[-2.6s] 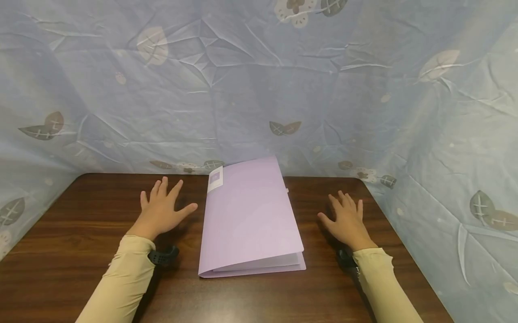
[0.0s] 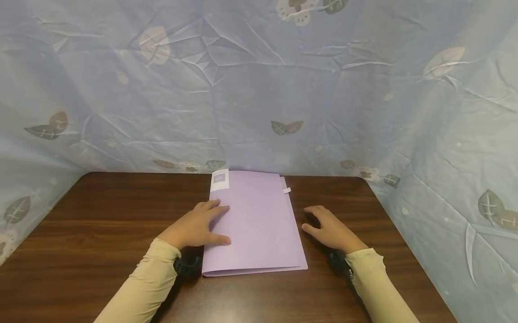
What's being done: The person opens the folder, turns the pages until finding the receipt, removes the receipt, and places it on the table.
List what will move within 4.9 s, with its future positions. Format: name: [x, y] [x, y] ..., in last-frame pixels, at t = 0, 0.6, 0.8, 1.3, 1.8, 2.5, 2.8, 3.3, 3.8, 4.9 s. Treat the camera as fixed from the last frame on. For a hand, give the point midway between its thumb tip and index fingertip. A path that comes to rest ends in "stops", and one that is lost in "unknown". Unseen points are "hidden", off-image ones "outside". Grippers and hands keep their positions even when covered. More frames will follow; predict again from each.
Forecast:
left hand: [229, 223] [230, 222] [231, 222] [250, 238] [273, 254] [277, 251] [280, 247] [294, 246] [298, 248] [303, 246]
right hand: [302, 217] [288, 227] [288, 228] unknown

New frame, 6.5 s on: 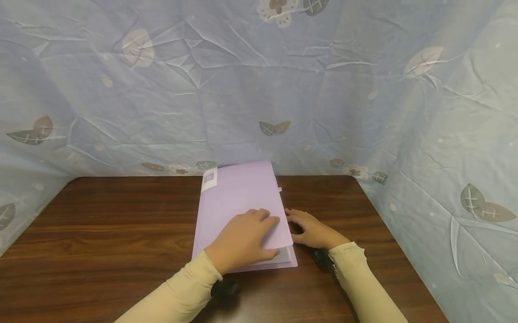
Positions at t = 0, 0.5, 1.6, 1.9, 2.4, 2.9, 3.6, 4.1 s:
lilac plastic folder: [241, 214] [238, 210] [211, 222] [201, 219] [197, 220] [196, 223] stops
left hand: [278, 234] [251, 227] [183, 226] [160, 227] [166, 244] [176, 233] [193, 227] [201, 234]

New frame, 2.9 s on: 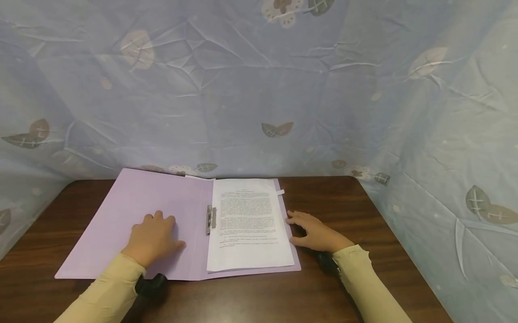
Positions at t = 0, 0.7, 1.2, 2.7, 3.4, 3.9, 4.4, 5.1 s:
lilac plastic folder: [198, 225] [199, 227] [200, 227] [216, 235] stops
white printed page: [248, 223] [248, 223] [248, 223] [267, 231] stops
left hand: [178, 236] [196, 229] [204, 237] [207, 241] stops
right hand: [288, 230] [288, 230] [288, 230] [306, 233] [290, 197] [286, 194] [285, 194] [289, 193]

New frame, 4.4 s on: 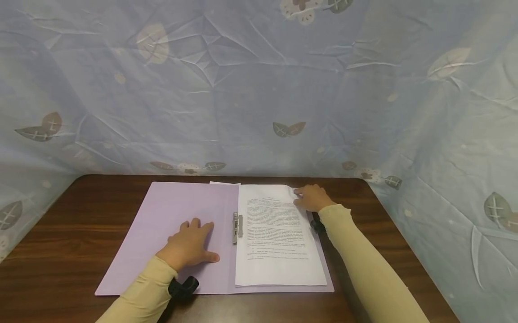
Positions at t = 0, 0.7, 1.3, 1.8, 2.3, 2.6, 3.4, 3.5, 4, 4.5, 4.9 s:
white printed page: [275, 231] [275, 230] [276, 230] [276, 229] [277, 227] [278, 226] [279, 228] [278, 228] [279, 227] [283, 224] [284, 224]
left hand: [216, 241] [216, 241] [216, 241] [216, 241] [217, 241] [217, 239] [217, 240] [217, 240] [208, 232] [199, 230] [203, 234]
right hand: [294, 195] [299, 195] [303, 208] [305, 220] [309, 218] [309, 221] [309, 222] [309, 222] [310, 221] stops

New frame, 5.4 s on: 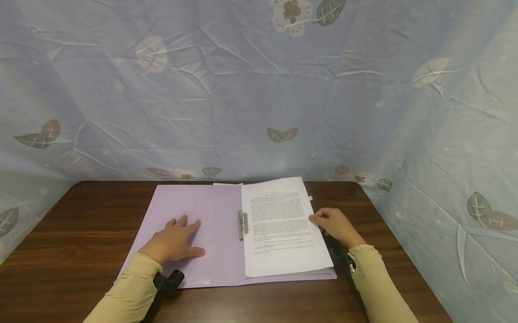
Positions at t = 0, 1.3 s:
right hand: [310, 220] [308, 201]

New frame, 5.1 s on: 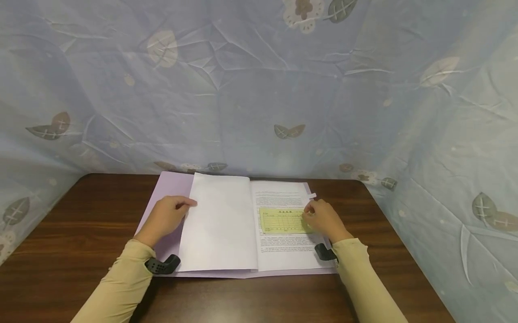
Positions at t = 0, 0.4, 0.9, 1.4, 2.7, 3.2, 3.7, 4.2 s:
left hand: [192, 204] [196, 212] [193, 213] [194, 214] [198, 225] [206, 227] [206, 230] unknown

